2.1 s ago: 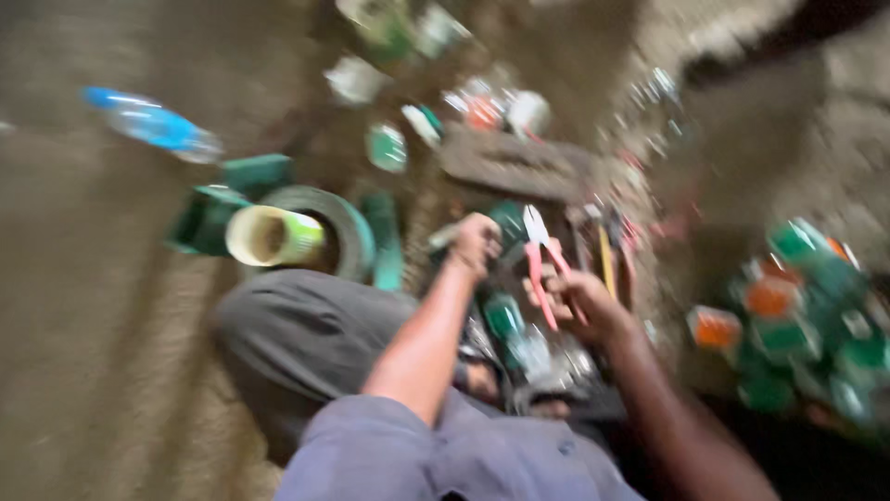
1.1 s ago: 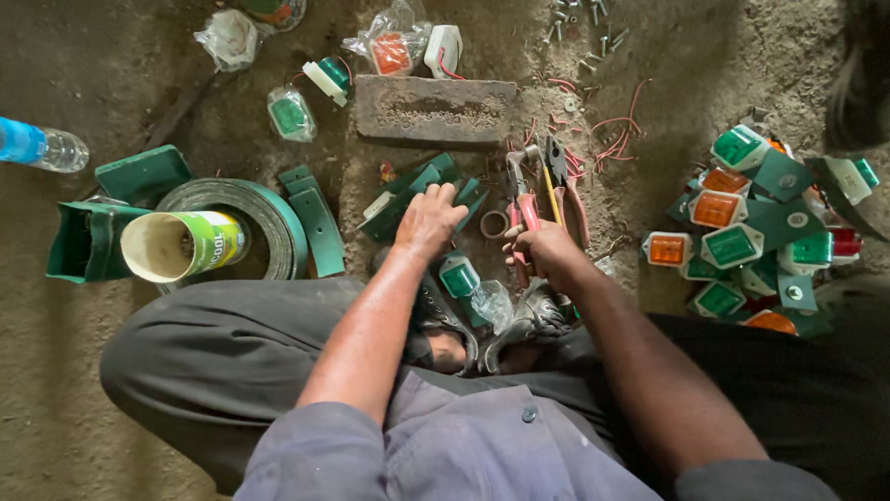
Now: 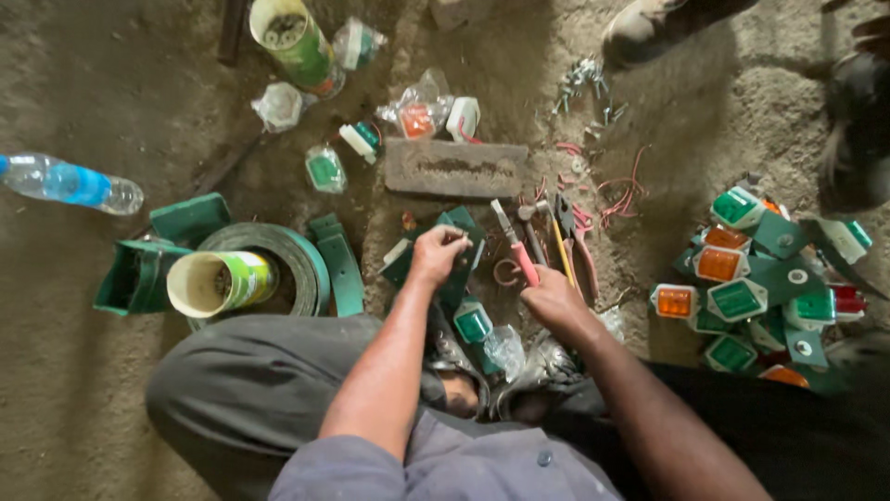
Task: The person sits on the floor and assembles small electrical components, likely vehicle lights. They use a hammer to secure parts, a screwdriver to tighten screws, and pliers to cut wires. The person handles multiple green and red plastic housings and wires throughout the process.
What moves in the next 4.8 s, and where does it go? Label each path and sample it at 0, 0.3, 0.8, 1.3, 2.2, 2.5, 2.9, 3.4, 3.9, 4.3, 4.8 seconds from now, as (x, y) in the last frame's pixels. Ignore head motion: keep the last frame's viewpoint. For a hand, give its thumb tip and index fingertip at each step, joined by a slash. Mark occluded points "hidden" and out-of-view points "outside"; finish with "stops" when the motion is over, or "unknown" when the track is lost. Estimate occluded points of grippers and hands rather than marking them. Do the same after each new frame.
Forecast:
pink-handled cutting pliers: (517, 248) (509, 252) (500, 250) (499, 252) (485, 269) (523, 243) (554, 242) (556, 236) (550, 236) (543, 237) (532, 251)
green marker light on green bracket: (462, 264) (457, 259) (453, 259) (458, 261) (455, 266) (465, 245) (492, 232) (508, 262) stops
green marker light on green bracket: (473, 327) (473, 327) (473, 327) (473, 327) (473, 327) (473, 327) (473, 327) (482, 318) (479, 262) (478, 264) (485, 266)
crumpled clear plastic wrapper: (505, 351) (505, 351) (505, 351) (505, 351) (505, 351) (505, 351) (505, 351) (529, 351) (692, 341) stops
left hand: (466, 239)/(464, 237) (466, 226)/(468, 228) (474, 234)/(476, 232) (473, 239)/(475, 239) (454, 239)/(457, 248) (446, 226)/(450, 233) (496, 265)/(500, 254) (503, 325)/(498, 317) (453, 264)/(469, 250) (450, 260)/(452, 236) (472, 240)/(454, 225)
right hand: (528, 292)/(520, 275) (525, 293)/(518, 274) (520, 295)/(506, 263) (523, 279)/(510, 254) (504, 306)/(485, 296) (529, 280)/(512, 263) (547, 279)/(537, 267) (546, 276)/(539, 264) (542, 276)/(535, 266) (534, 277)/(528, 268) (531, 290)/(523, 282)

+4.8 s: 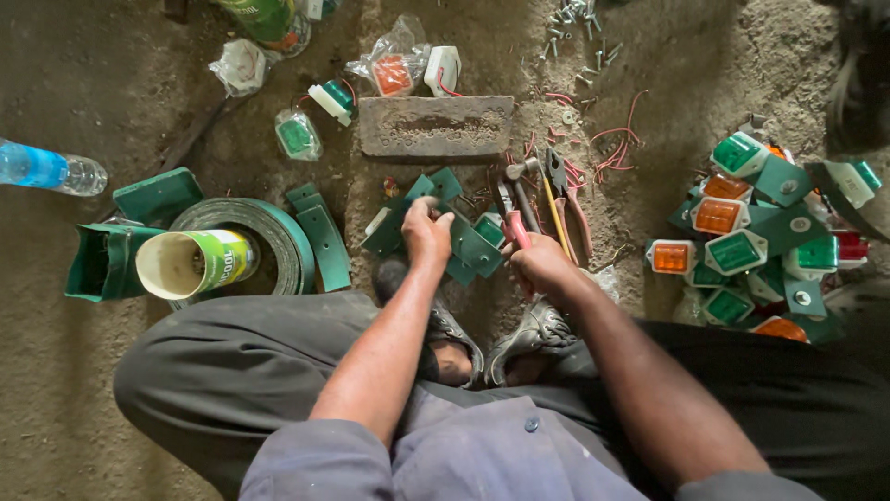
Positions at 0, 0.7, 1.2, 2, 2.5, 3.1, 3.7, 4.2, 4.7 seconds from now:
pink-handled cutting pliers: (513, 223) (491, 223) (492, 231) (488, 232) (474, 253) (493, 225) (490, 219) (487, 234) (483, 239)
green marker light on green bracket: (464, 242) (466, 249) (469, 249) (466, 248) (458, 245) (449, 233) (448, 230) (466, 247) (462, 241)
left hand: (452, 215)/(432, 200) (462, 212)/(463, 206) (459, 217)/(460, 215) (461, 213)/(460, 213) (448, 221)/(451, 225) (421, 197)/(429, 201) (440, 228)/(436, 224) (450, 218)/(453, 216) (452, 223)/(457, 221)
right hand: (515, 263)/(506, 256) (512, 273)/(493, 245) (518, 264)/(489, 227) (516, 266)/(500, 240) (493, 285)/(474, 275) (498, 264)/(485, 253) (496, 268)/(484, 259) (522, 274)/(490, 231) (513, 270)/(481, 238)

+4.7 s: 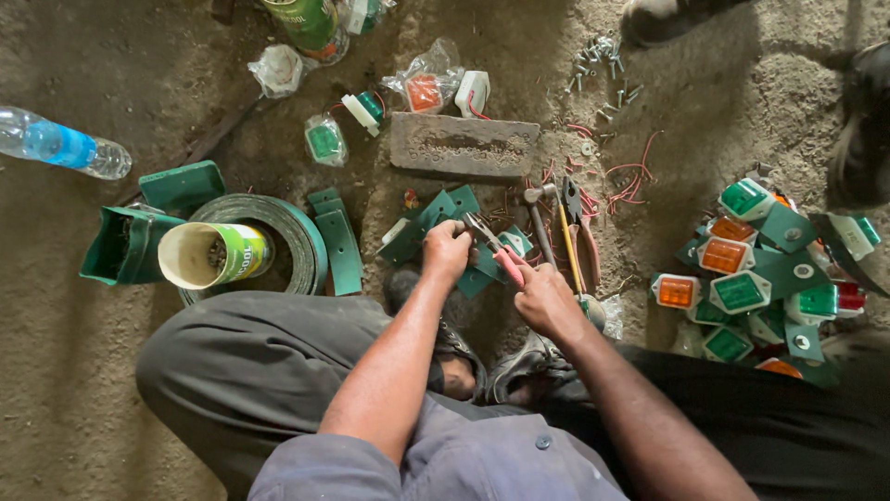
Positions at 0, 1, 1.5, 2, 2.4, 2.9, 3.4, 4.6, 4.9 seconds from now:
pink-handled cutting pliers: (501, 253) (498, 263) (579, 228) (587, 226) (603, 227) (598, 240) (600, 246) (554, 322) (567, 326)
ball-peen hammer: (545, 246) (545, 246) (545, 246) (545, 246) (545, 246) (545, 246) (545, 246) (545, 246) (577, 259)
green marker light on green bracket: (506, 250) (506, 250) (506, 250) (506, 250) (506, 250) (506, 250) (506, 250) (488, 269) (494, 279)
green marker light on green bracket: (477, 253) (464, 266) (411, 229) (405, 212) (451, 219) (452, 214) (464, 214) (459, 234) (459, 234)
left hand: (469, 235)/(473, 233) (454, 231)/(457, 241) (421, 232)/(410, 206) (396, 225)/(394, 198) (444, 228)/(444, 204) (440, 217)/(445, 197) (455, 205)/(450, 184) (507, 283)/(528, 267) (532, 259)/(524, 205)
right hand: (527, 287)/(499, 252) (521, 301)/(495, 286) (562, 257)/(557, 238) (568, 256)/(566, 240) (600, 267)/(607, 250) (579, 282)/(601, 264) (589, 281)/(600, 261) (556, 329)/(567, 331) (549, 280)/(560, 262)

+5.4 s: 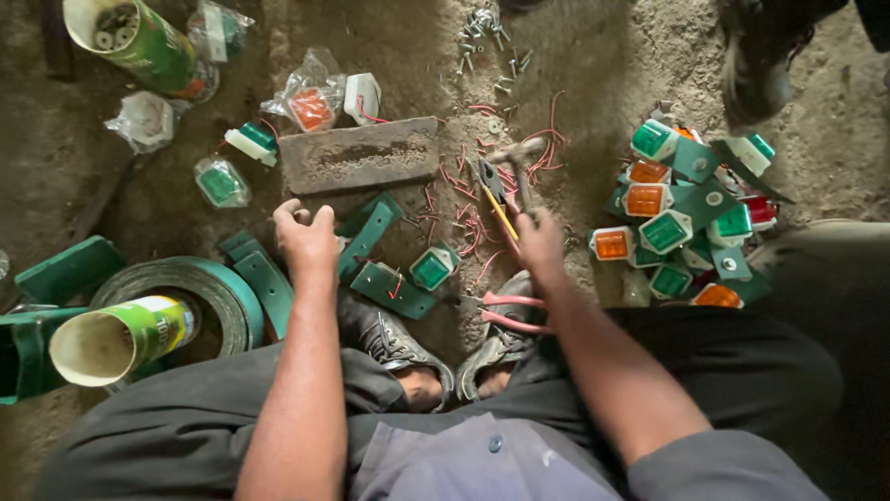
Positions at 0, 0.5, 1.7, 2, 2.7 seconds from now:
ball-peen hammer: (527, 202) (571, 251) (515, 231) stops
piece of red wire: hidden hidden (501, 151) (471, 183) (400, 229)
left hand: (328, 208)/(297, 200) (317, 209)/(295, 201) (358, 186)/(349, 178) (356, 196)/(349, 190) (393, 212)/(394, 201)
right hand: (524, 217)/(528, 213) (568, 239)/(586, 232) (508, 152)/(510, 148) (480, 182)/(482, 177) (407, 234)/(403, 233)

